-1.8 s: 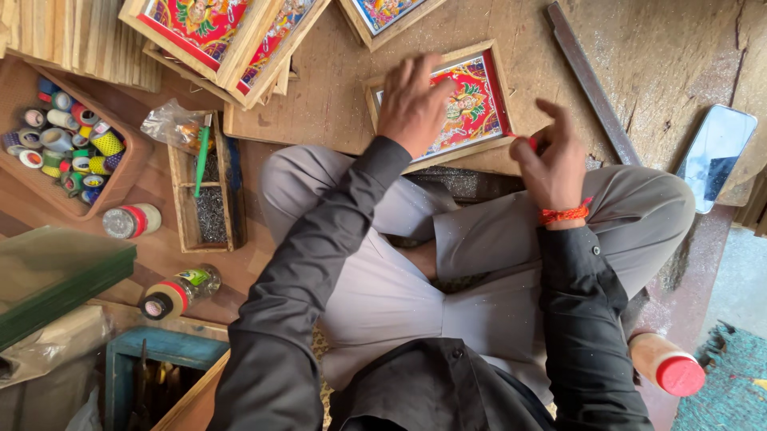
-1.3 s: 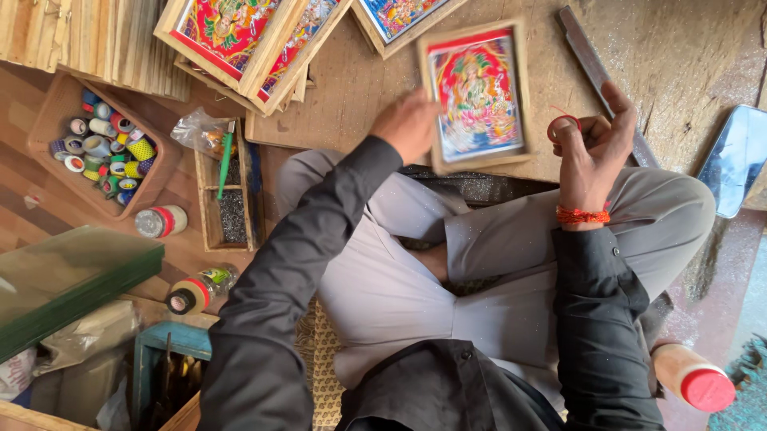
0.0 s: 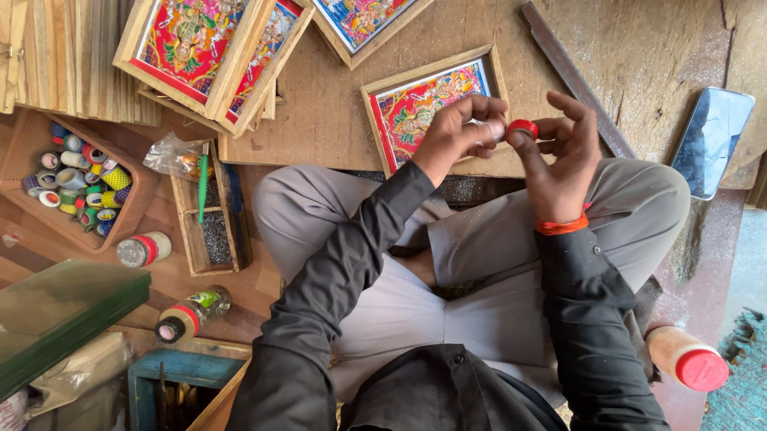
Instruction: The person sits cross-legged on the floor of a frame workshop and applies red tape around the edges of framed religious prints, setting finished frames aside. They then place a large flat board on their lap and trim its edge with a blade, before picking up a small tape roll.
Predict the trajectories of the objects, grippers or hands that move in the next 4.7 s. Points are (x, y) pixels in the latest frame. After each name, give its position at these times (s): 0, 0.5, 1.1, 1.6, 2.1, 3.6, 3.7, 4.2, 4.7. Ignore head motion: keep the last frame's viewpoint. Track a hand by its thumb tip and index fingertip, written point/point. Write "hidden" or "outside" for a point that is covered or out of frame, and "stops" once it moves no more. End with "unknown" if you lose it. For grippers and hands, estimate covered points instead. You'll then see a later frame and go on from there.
red tape roll: (521, 131) (505, 142) (476, 146) (480, 148) (465, 220) (481, 202) (483, 195) (464, 204) (460, 254)
left hand: (498, 126)/(505, 111) (493, 154)/(493, 138) (471, 155)/(470, 133) (467, 156)/(469, 137) (454, 221)/(451, 216) (461, 202)/(461, 185) (470, 199)/(472, 179) (453, 200)/(445, 197) (460, 250)/(459, 235)
right hand: (514, 134)/(550, 101) (512, 148)/(515, 129) (487, 155)/(492, 140) (485, 160)/(491, 141) (469, 239)/(465, 234) (488, 213)/(491, 206) (489, 204)/(494, 199) (470, 210)/(466, 207) (465, 265)/(468, 271)

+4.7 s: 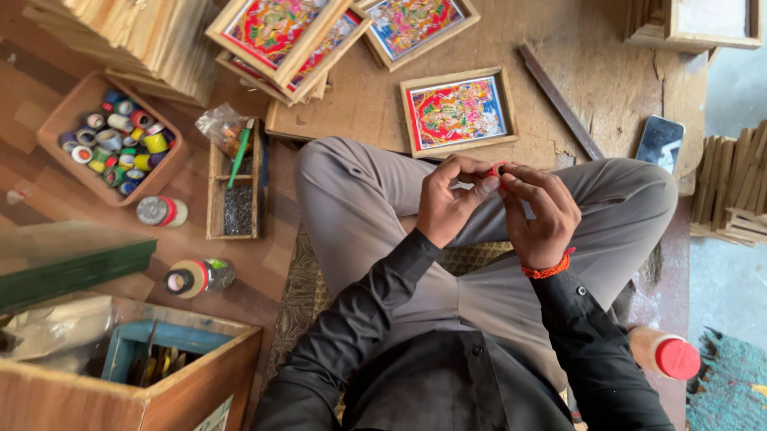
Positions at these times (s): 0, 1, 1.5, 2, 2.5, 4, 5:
red tape roll: (497, 175) (388, 198) (384, 176) (382, 186) (379, 180) (534, 142) (514, 140)
large metal scissors: hidden hidden hidden hidden (567, 87) (596, 62) (596, 62)
small wooden-handled hammer: hidden hidden hidden hidden (561, 10) (623, 24) (623, 24)
left hand: (496, 177)/(493, 168) (363, 192)/(361, 189) (363, 176)/(361, 172) (357, 185)/(355, 180) (355, 178)/(354, 178) (504, 79)/(495, 81) (497, 78)/(492, 79)
right hand: (503, 180)/(509, 176) (456, 173)/(461, 155) (446, 175)/(449, 158) (471, 175)/(474, 160) (559, 60)/(574, 46) (525, 137)/(531, 139) (512, 145)/(508, 128)

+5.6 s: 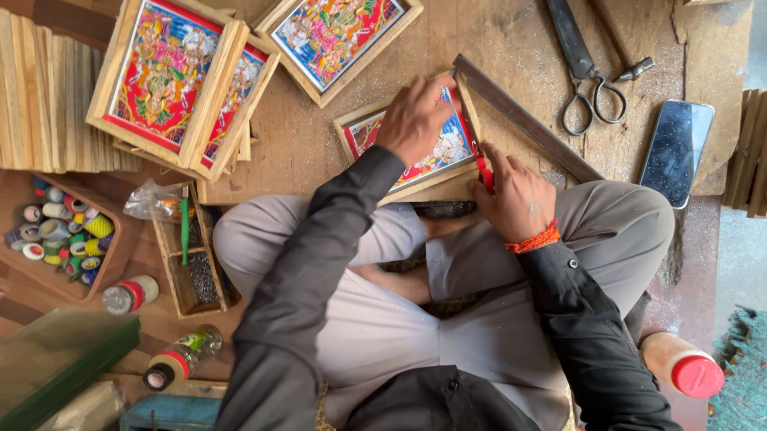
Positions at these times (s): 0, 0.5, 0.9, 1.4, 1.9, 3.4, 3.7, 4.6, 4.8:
red tape roll: (485, 174) (485, 175) (485, 172) (492, 174) (492, 170) (474, 172) (556, 162) (552, 142) (541, 147)
wood-framed religious print: (410, 138) (413, 139) (408, 138) (412, 134) (406, 136) (397, 130) (411, 132) (301, 54) (146, 49)
long flat metal file: (527, 120) (527, 120) (527, 120) (535, 108) (524, 101) stops
left hand: (443, 107)/(455, 102) (438, 117)/(460, 113) (424, 110)/(436, 87) (396, 140)/(393, 131) (386, 164)/(381, 145) (437, 156)/(443, 142) (473, 156)/(473, 134) (405, 94)/(408, 86) (241, 50)/(245, 14)
right hand: (471, 182)/(484, 141) (472, 182)/(482, 143) (475, 181)/(484, 141) (481, 182)/(492, 138) (480, 180)/(487, 147) (472, 196)/(473, 139) (535, 161)/(561, 122) (533, 138)/(563, 107) (532, 140)/(561, 109)

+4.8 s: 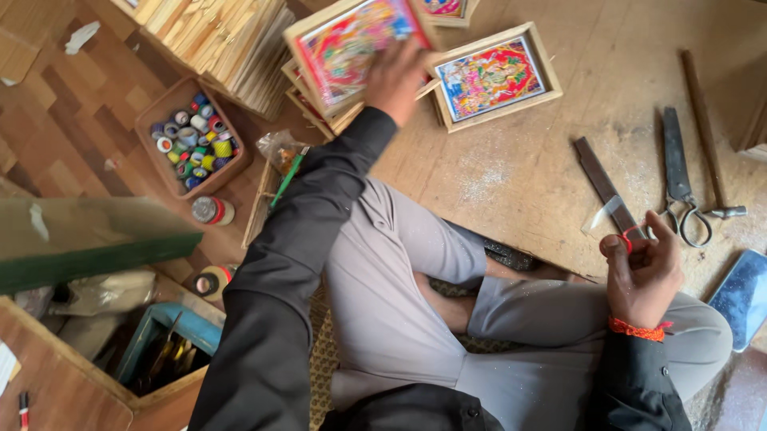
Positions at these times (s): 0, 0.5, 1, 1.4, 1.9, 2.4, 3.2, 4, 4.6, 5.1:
red tape roll: (618, 244) (596, 243) (607, 240) (624, 240) (566, 236) (567, 244) hidden (562, 234) stops
wood-framed religious print: (493, 77) (494, 68) (539, 112) (536, 164) (511, 184) (513, 185) (511, 184) (508, 191) (510, 182) (507, 189)
left hand: (413, 76)/(432, 54) (484, 131)/(493, 103) (478, 86)/(481, 83) (500, 193)/(508, 177) (559, 247)/(558, 236) (549, 160)/(538, 159) (551, 161)/(541, 154) (524, 157)/(547, 154) (577, 208)/(569, 198) (588, 172)/(584, 163)
right hand: (613, 236)/(648, 220) (598, 239)/(634, 209) (607, 238)/(657, 210) (624, 237)/(681, 221) (562, 244)/(621, 205) (559, 241)/(565, 236) (553, 238)/(557, 225) (556, 240)/(570, 216) (552, 244)/(565, 216) (551, 246)/(570, 216)

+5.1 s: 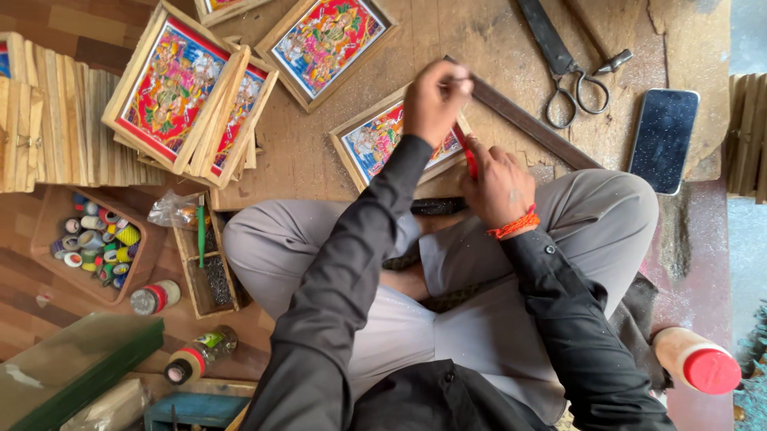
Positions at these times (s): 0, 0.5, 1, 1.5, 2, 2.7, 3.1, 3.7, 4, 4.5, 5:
red tape roll: (471, 162) (477, 164) (476, 160) (490, 153) (492, 144) (475, 148) (469, 178) (465, 171) (467, 171) stops
wood-framed religious print: (399, 141) (400, 135) (400, 135) (399, 120) (401, 135) (395, 138) stops
left hand: (469, 83)/(461, 77) (456, 121)/(448, 118) (455, 120)/(446, 112) (360, 112)/(362, 106) (399, 184)/(386, 174) (452, 134)/(450, 134) (438, 93)/(433, 94) (439, 89)/(435, 91) (428, 86)/(431, 78) (426, 104)/(437, 100) (431, 130)/(451, 132)
right hand: (467, 176)/(470, 138) (474, 173)/(471, 136) (484, 171)/(472, 136) (493, 151)/(504, 104) (494, 140)/(509, 102) (466, 149)/(477, 133) (465, 174)/(461, 159) (465, 177)/(457, 154) (462, 176)/(464, 142) (456, 184)/(465, 140) (464, 182)/(466, 136)

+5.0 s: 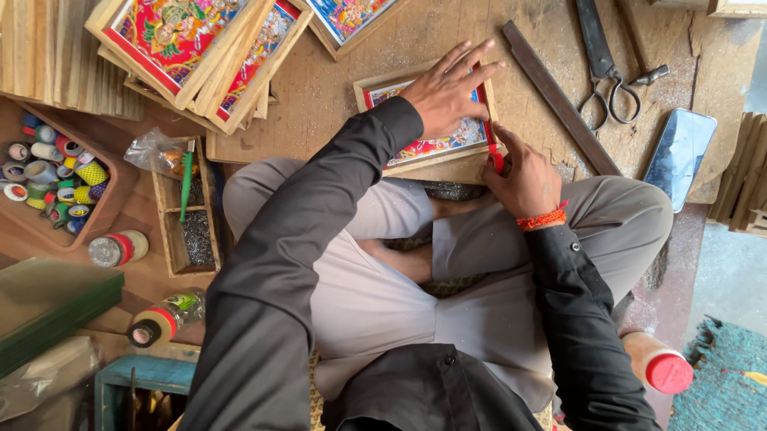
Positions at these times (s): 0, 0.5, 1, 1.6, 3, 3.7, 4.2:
red tape roll: (497, 160) (496, 157) (499, 156) (492, 151) (484, 172) (577, 131) (576, 127)
wood-framed religious print: (425, 117) (428, 116) (411, 116) (427, 107) (426, 110) (430, 113) outside
left hand: (459, 112)/(478, 117) (412, 123)/(425, 91) (374, 144)/(388, 115) (438, 132)/(440, 121) (464, 143)/(468, 140) (442, 162)/(452, 156) (265, 32)/outside
right hand: (488, 170)/(498, 123) (490, 173)/(506, 155) (495, 168)/(500, 127) (492, 165)/(500, 138) (491, 192)/(497, 125) (576, 132)/(614, 104) (574, 127)/(612, 104)

